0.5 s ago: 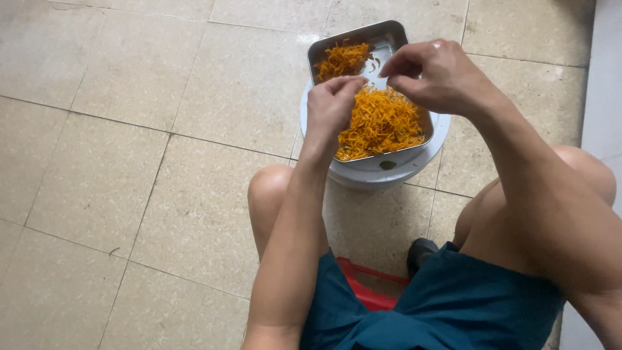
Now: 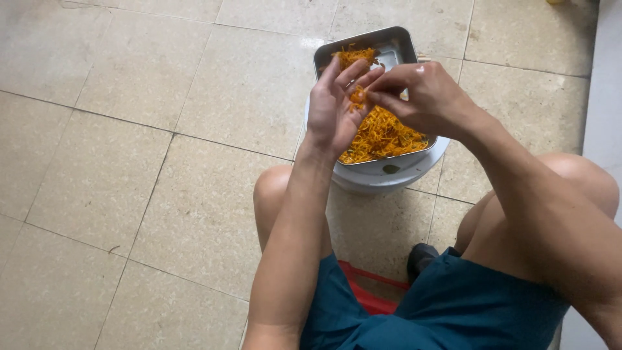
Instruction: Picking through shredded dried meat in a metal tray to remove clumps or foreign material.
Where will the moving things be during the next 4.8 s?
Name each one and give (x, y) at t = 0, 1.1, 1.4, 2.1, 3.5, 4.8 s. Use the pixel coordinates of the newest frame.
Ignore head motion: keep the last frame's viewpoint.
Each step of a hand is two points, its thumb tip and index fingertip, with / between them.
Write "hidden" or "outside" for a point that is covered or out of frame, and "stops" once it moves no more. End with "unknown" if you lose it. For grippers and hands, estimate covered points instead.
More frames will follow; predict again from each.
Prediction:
small clump of orange shreds: (358, 97) (361, 72) (378, 72) hidden (359, 102) (369, 68)
left hand: (331, 62)/(364, 59) (355, 74)/(358, 63) (378, 81)/(378, 71) (378, 89)/(369, 90) (334, 63)/(370, 51) (364, 72)/(380, 77)
right hand: (374, 100)/(367, 96) (398, 62)/(396, 60) (391, 76)/(385, 77) (396, 82)/(404, 74) (368, 103)/(362, 97) (381, 79)/(378, 69)

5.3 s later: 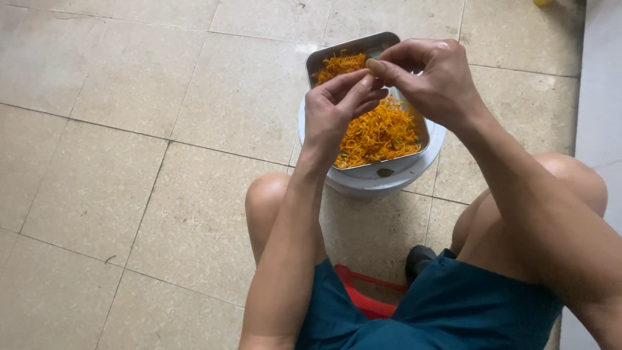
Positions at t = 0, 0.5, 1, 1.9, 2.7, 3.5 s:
left hand: (370, 84)/(372, 73) (363, 82)/(368, 72) (370, 85)/(373, 80) (358, 81)/(366, 77) (362, 90)/(367, 78) (318, 70)/(352, 69)
right hand: (372, 71)/(373, 65) (398, 44)/(398, 48) (379, 73)/(379, 72) (375, 78)/(370, 72) (375, 76)/(381, 78) (373, 94)/(371, 90)

